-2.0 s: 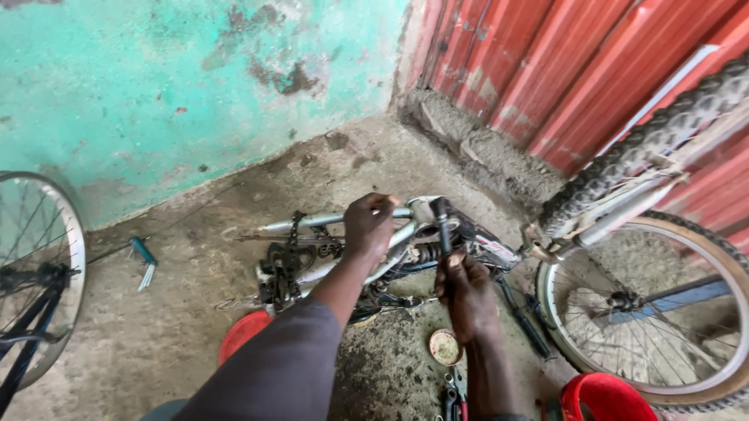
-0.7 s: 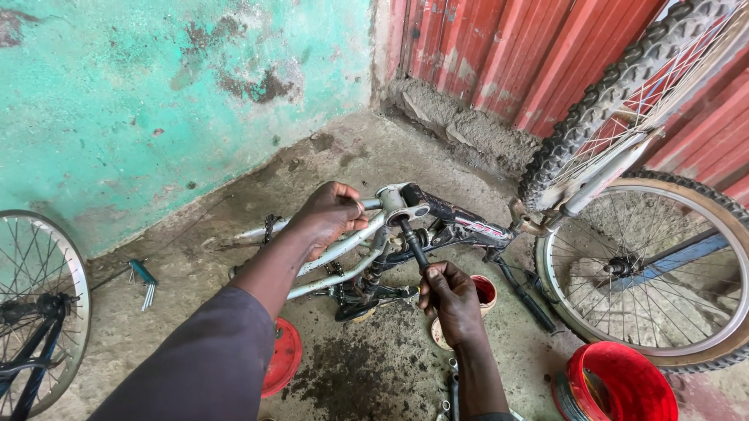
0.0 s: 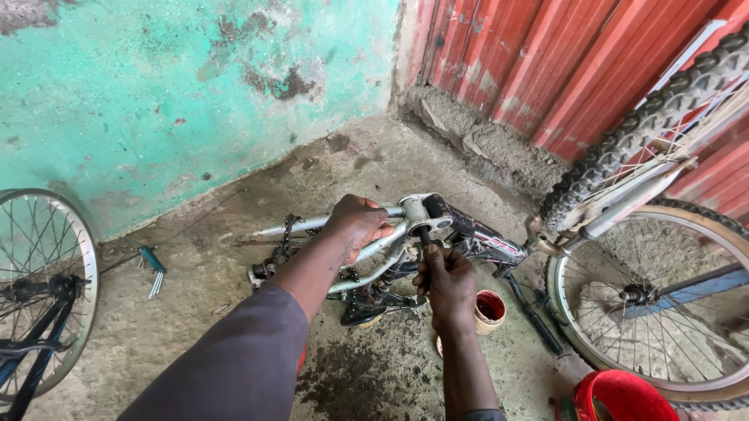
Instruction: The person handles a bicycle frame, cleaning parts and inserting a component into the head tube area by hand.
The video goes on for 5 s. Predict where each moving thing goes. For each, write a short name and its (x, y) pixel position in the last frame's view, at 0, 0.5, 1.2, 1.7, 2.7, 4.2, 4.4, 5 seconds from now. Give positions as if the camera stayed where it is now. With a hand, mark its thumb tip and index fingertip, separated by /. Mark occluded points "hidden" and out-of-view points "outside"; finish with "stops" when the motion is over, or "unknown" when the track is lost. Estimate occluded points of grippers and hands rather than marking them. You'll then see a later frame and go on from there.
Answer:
black steel bottom bracket spindle: (426, 240) (420, 230) (426, 244) (426, 265) (423, 246) (412, 233) (408, 226) (437, 252)
left hand: (384, 216)/(383, 215) (386, 215)/(380, 214) (402, 234)/(404, 244) (434, 266)/(427, 265) (396, 244)/(395, 241) (410, 239)/(410, 234) (416, 227)/(410, 230) (427, 246)/(420, 242)
right hand: (433, 247)/(426, 258) (424, 233)/(421, 237) (432, 251)/(433, 262) (427, 301)/(424, 301) (423, 266)/(436, 236) (460, 298)/(442, 250) (443, 295)/(440, 263) (438, 268)/(446, 250)

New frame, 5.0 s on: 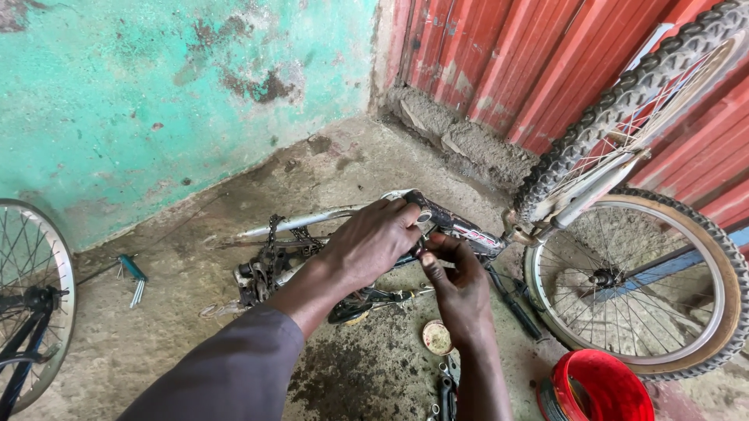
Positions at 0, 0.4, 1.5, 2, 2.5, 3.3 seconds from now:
black steel bottom bracket spindle: (420, 243) (419, 262) (413, 249) (409, 241) (406, 234) (407, 227)
left hand: (411, 238)/(404, 235) (400, 243)/(401, 244) (352, 206)/(347, 188) (362, 217)/(351, 207) (360, 217)/(353, 213) (346, 198)/(348, 204)
right hand: (422, 257)/(429, 241) (454, 265)/(425, 276) (430, 280)/(418, 281) (423, 260)/(408, 267) (412, 240)/(401, 251) (413, 228)/(400, 242)

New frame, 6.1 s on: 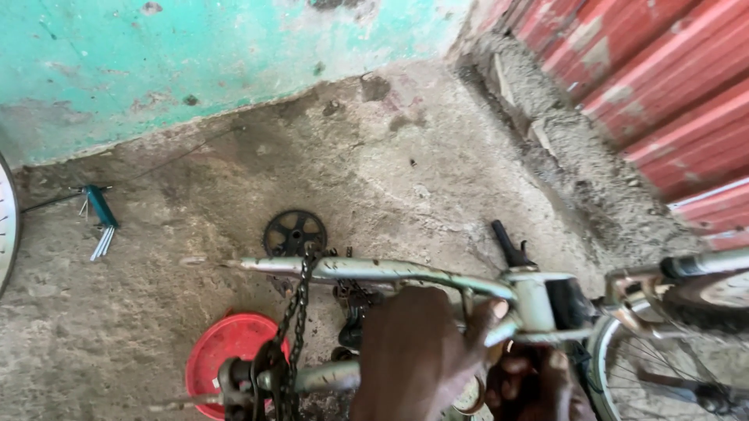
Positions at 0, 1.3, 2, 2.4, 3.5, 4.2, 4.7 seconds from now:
black steel bottom bracket spindle: hidden outside (584, 420) outside (551, 402) (549, 356) (557, 405)
left hand: (486, 327)/(450, 370) (487, 356)/(479, 354) outside/(611, 409) (575, 413)/(577, 394) (520, 375)/(561, 361) (497, 367)/(511, 356) (490, 363)/(495, 365)
right hand: (558, 347)/(520, 358) outside outside outside outside (564, 366)/(520, 382) outside

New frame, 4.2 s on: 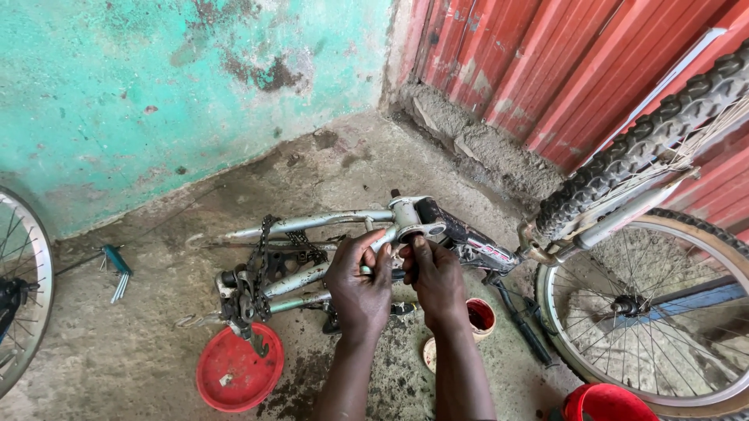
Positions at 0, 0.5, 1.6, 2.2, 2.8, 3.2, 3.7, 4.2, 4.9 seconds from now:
black steel bottom bracket spindle: (412, 236) (428, 268) (450, 280) (449, 289) (511, 261) (439, 283) (422, 277) (421, 284) (433, 278)
left hand: (386, 251)/(383, 233) (382, 251)/(385, 252) (430, 265)/(437, 251) (442, 289)/(455, 273) (391, 234)/(386, 220) (388, 244)/(382, 225) (384, 243)/(383, 235) (382, 261)/(387, 257) (375, 240)/(388, 256)
right hand: (421, 239)/(401, 258) (442, 296)/(420, 312) (490, 278)/(460, 293) (469, 298)/(448, 312) (522, 302)/(500, 305) (464, 309)/(446, 323) (450, 308)/(431, 322) (457, 308)/(438, 323) (472, 306)/(450, 317)

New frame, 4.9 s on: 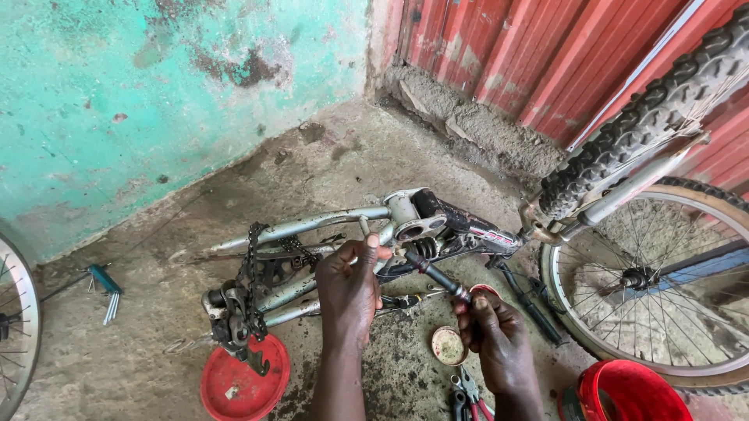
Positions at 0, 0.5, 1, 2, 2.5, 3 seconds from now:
black steel bottom bracket spindle: (437, 275) (426, 256) (414, 243) (401, 223) stops
left hand: (371, 242)/(386, 257) (369, 231)/(388, 254) (369, 229)/(389, 254) (355, 322)/(353, 343) (243, 330)/(249, 322) (250, 314)/(240, 323)
right hand: (479, 300)/(458, 313) (457, 281)/(430, 291) (432, 252)/(407, 257) (413, 304)/(390, 331) (464, 278)/(445, 286) (338, 346)/(331, 347)

